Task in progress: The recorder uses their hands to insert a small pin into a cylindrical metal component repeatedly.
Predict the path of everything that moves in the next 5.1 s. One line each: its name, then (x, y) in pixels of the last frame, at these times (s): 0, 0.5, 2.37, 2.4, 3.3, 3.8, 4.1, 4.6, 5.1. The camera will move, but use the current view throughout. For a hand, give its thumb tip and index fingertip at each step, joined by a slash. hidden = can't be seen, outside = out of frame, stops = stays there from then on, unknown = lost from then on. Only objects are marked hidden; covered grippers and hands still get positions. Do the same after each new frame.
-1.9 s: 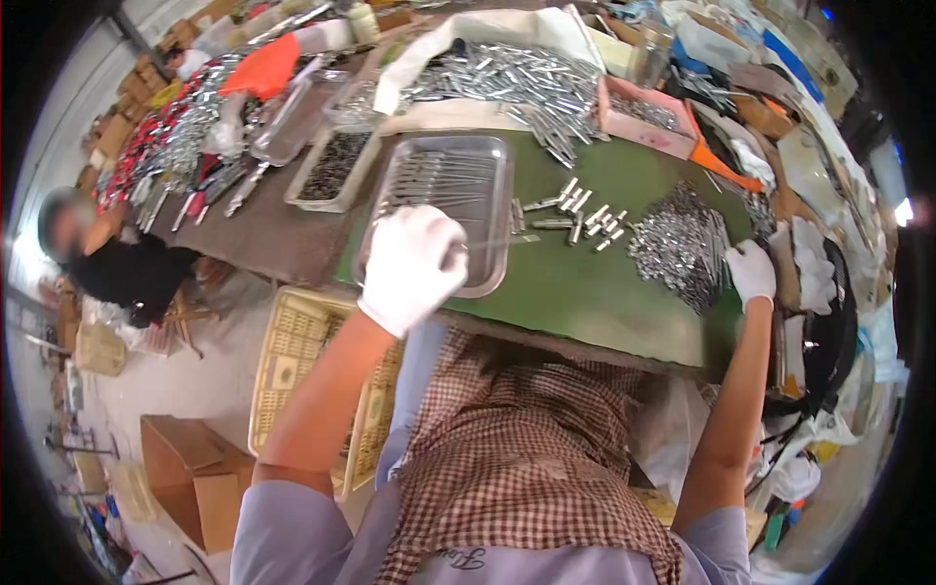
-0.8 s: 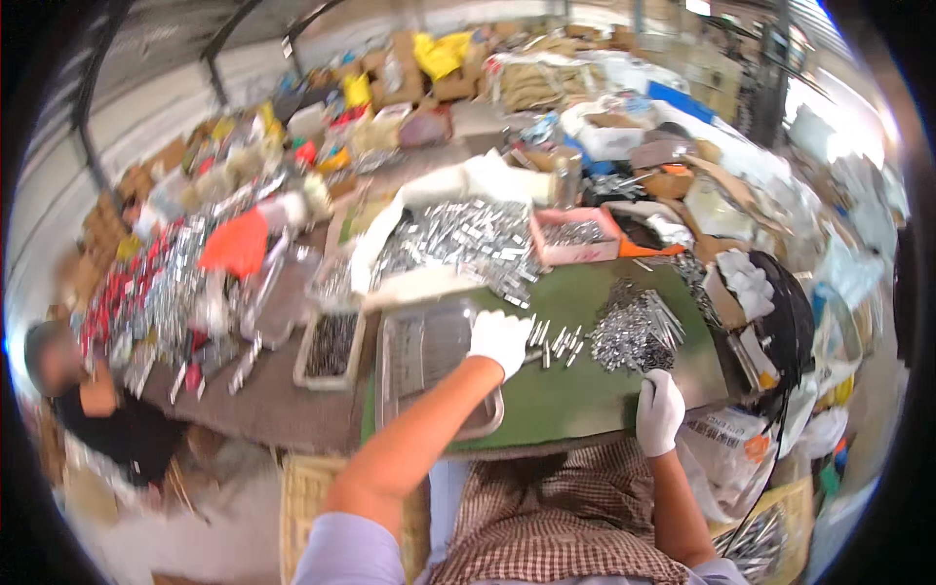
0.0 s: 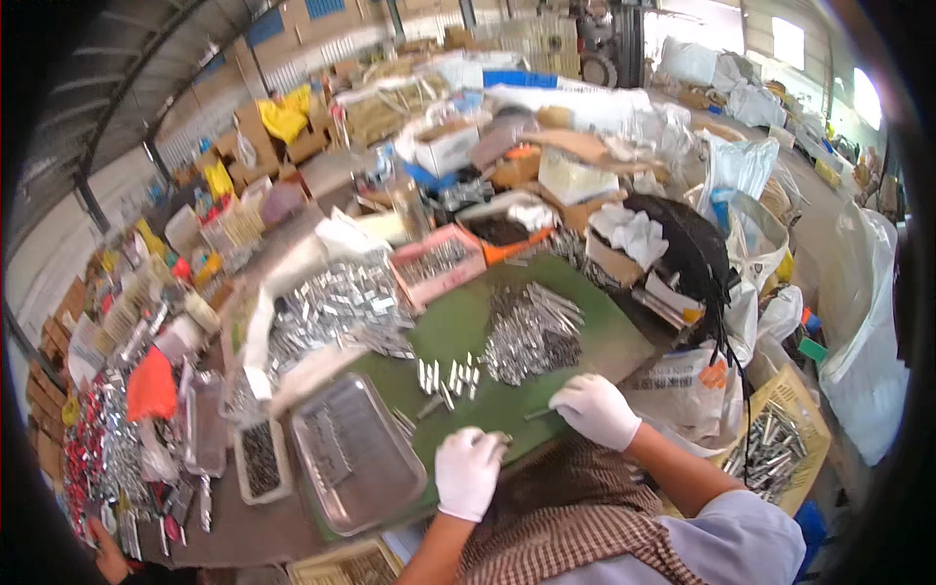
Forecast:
thick steel tapping bar: hidden (634, 317) (634, 317) (634, 317) (553, 432) (613, 357) (643, 312) stops
slotted metal cylinder: (500, 439) (507, 437) (517, 435) (517, 435) (517, 434) (529, 428) (531, 427) (439, 455) (352, 471)
thin metal rod: (543, 412) (540, 419) hidden hidden (552, 405) (554, 406) (557, 407) (554, 414) (375, 456)
left hand: (503, 449)/(502, 443) (512, 447)/(505, 441) (525, 442)/(520, 433) (524, 442)/(519, 434) (523, 440)/(518, 431) (533, 431)/(531, 425) (537, 430)/(534, 424) (523, 431)/(515, 429) (353, 466)/(349, 454)
right hand: (560, 409)/(558, 408) (560, 410)/(556, 408) (537, 428)/(528, 422) (536, 431)/(527, 425) (592, 424)/(564, 394) (620, 306)/(617, 289) (569, 285)/(577, 279) (605, 322)/(598, 315) (598, 329)/(591, 323)

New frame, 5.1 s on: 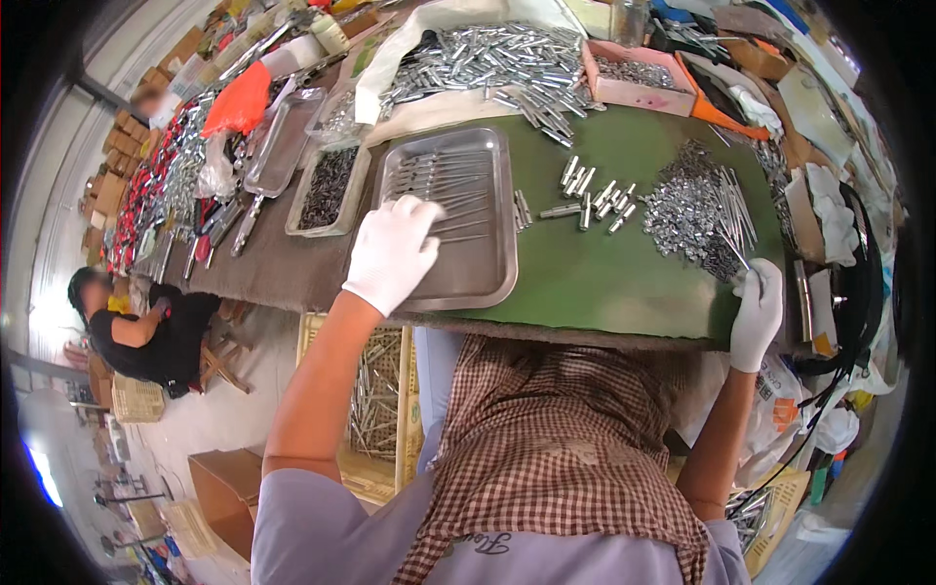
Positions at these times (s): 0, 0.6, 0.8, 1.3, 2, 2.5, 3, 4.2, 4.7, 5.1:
slotted metal cylinder: (427, 243) (401, 246) (401, 246) (401, 246) (401, 246) (401, 246) (401, 246) (401, 246) hidden hidden
slotted metal cylinder: (559, 212) (628, 296) (640, 309) (641, 312) (641, 310) (642, 310) (634, 307) hidden (419, 254) (410, 252)
thin metal rod: (737, 254) (682, 312) (675, 315) (674, 310) (684, 307) (669, 309) hidden (686, 323) (460, 254) hidden
left hand: (430, 237)/(433, 222) (602, 296)/(599, 291) (622, 318)/(625, 304) (623, 321)/(627, 308) (623, 322)/(626, 308) (624, 319)/(627, 305) (623, 320)/(626, 307) (655, 318)/(648, 313) (419, 259)/(417, 246) (536, 246)/(526, 232)
right hand: (752, 274)/(750, 262) (705, 326)/(704, 317) (698, 322)/(698, 318) (693, 315)/(693, 311) (738, 276)/(738, 275) (669, 311)/(668, 290) (648, 322)/(644, 300) (731, 220)/(742, 220) (748, 265)/(745, 252) (747, 267)/(747, 252)

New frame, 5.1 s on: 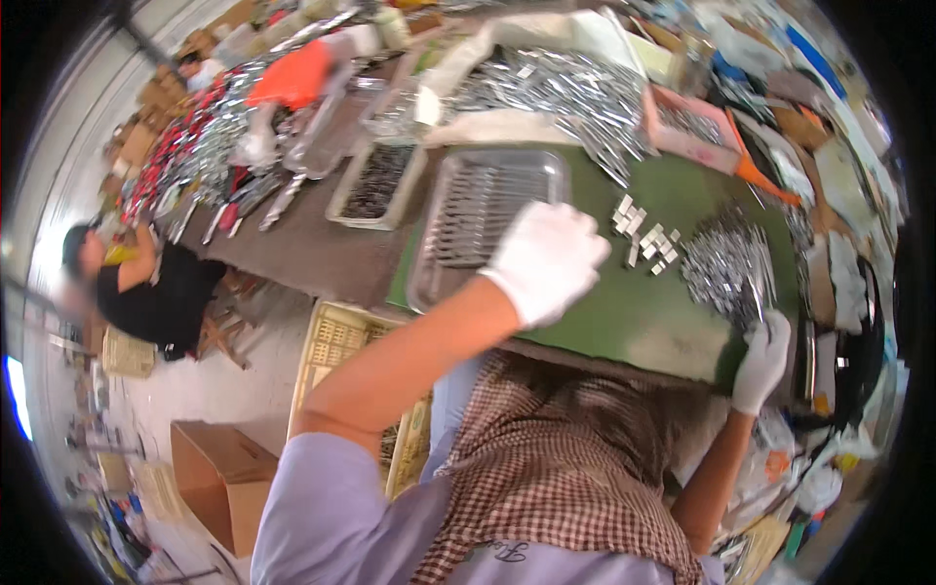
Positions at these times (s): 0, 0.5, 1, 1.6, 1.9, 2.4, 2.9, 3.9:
thin metal rod: (758, 304) hidden hidden hidden hidden (679, 350) (676, 357) (690, 357)
left hand: (583, 278)/(575, 263) (579, 312)/(575, 272) (599, 298)/(585, 269) (620, 283)/(612, 265) (638, 269)/(637, 269) (642, 347)/(649, 337) (644, 360)/(648, 347) (646, 357)/(646, 349)
right hand: (763, 327)/(765, 313) (642, 262)/(638, 235) (611, 222)/(608, 195) (638, 238)/(629, 218) (710, 307)/(698, 289) (696, 363)/(694, 355) (690, 363)/(690, 355) (744, 328)/(748, 322)

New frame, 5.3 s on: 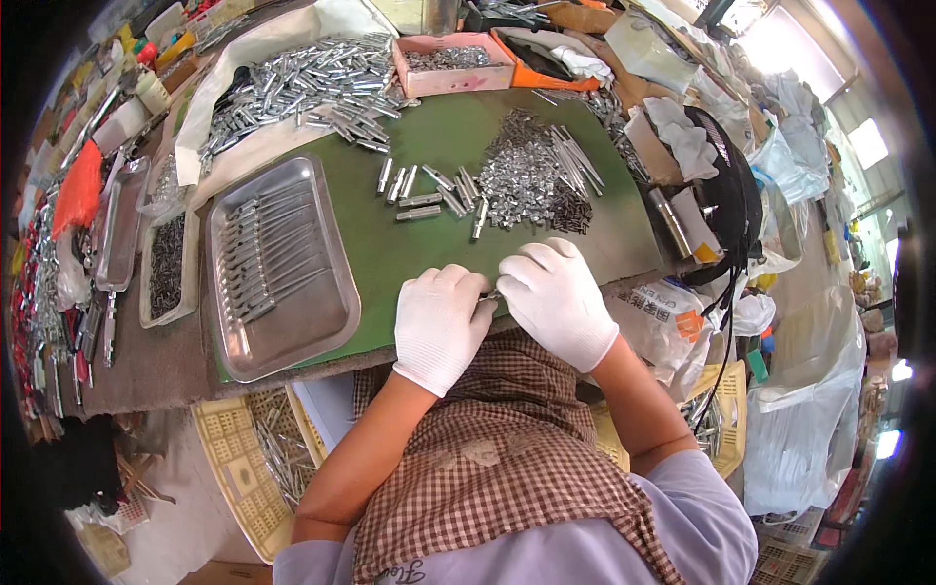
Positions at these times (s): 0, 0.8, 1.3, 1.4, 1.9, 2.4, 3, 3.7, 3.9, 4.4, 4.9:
slotted metal cylinder: (487, 297) (502, 292) (278, 307) (268, 313) (279, 300) (257, 321) stops
thin metal rod: hidden (531, 279) (316, 281) (306, 297) (309, 281) (298, 289) stops
slotted metal cylinder: (418, 214) (418, 214) (418, 214) (418, 214) (418, 214) (452, 249) (491, 291) stops
thin metal rod: hidden hidden hidden hidden (615, 235) (530, 272) (518, 282) (533, 273) (533, 273) (517, 281) (522, 281)
left hand: (486, 304)/(482, 293) (496, 298)/(494, 290) (280, 316)/(273, 305) (264, 317)/(257, 304) (281, 305)/(275, 291) (426, 214)/(425, 211) (485, 300)/(483, 291) (483, 301)/(482, 295) stops
right hand: (511, 296)/(513, 291) (585, 233)/(582, 222) (603, 180)/(610, 179) (603, 176)/(611, 174) (618, 239)/(614, 232) (541, 278)/(536, 272) (533, 281)/(531, 277) (578, 234)/(577, 228) (568, 230)/(568, 228) (518, 283)/(507, 272) (505, 291)/(494, 277)

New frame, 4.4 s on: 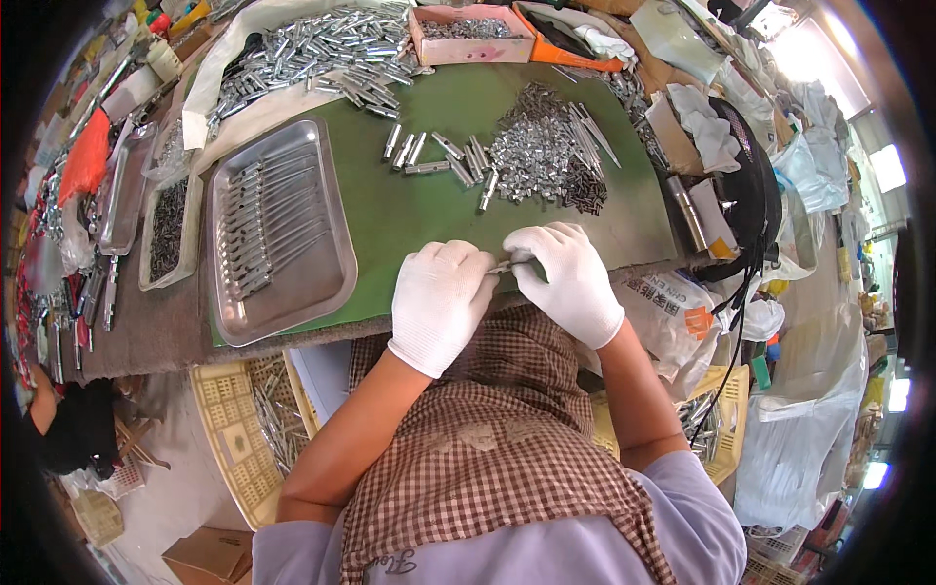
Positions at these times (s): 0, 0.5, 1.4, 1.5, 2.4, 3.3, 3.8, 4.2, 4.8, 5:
thick steel tapping bar: (687, 214) (687, 214) (679, 203) (679, 202) (572, 275) (628, 232) (628, 232) (628, 232) (615, 220) (557, 271)
thin metal rod: (524, 260) (528, 261) (536, 261) (536, 260) (532, 258) (519, 266) (504, 266) (509, 262) (533, 256) (518, 264)
right hand: (524, 262)/(513, 250) (510, 270)/(499, 254) (668, 222)/(681, 195) (677, 229)/(691, 203) (553, 310)/(588, 239) (523, 271)/(530, 262) (521, 263)/(522, 260) (514, 267)/(513, 255) (603, 236)/(622, 194) (550, 297)/(561, 239)

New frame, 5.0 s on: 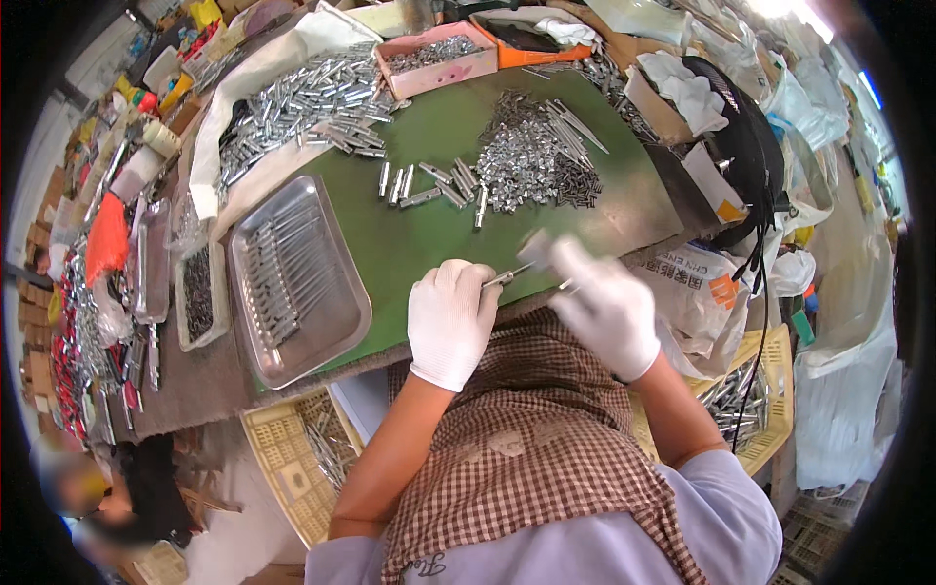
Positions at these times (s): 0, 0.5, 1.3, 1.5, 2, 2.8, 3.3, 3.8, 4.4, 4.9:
thick steel tapping bar: (556, 269) (618, 212) (683, 181) stops
slotted metal cylinder: (499, 279) (497, 279) (290, 334) (293, 331) (295, 335) (283, 343) stops
thin metal rod: (524, 269) (540, 260) (324, 302) (327, 299) (325, 309) (319, 315) stops
slotted metal cylinder: (383, 178) (383, 178) (383, 178) (383, 178) (383, 178) (383, 178) (373, 174) (507, 293) stops
left hand: (491, 287)/(485, 282) (495, 287)/(493, 273) (302, 329)/(291, 311) (308, 336)/(298, 311) (298, 353)/(299, 321) (294, 312)/(290, 286) (367, 181)/(363, 167) (495, 304)/(501, 294) (502, 302)/(497, 286) (502, 302)/(499, 294)
right hand: (560, 295)/(557, 237) (610, 235)/(629, 192) (578, 201)/(575, 187) (580, 203)/(578, 192) unknown

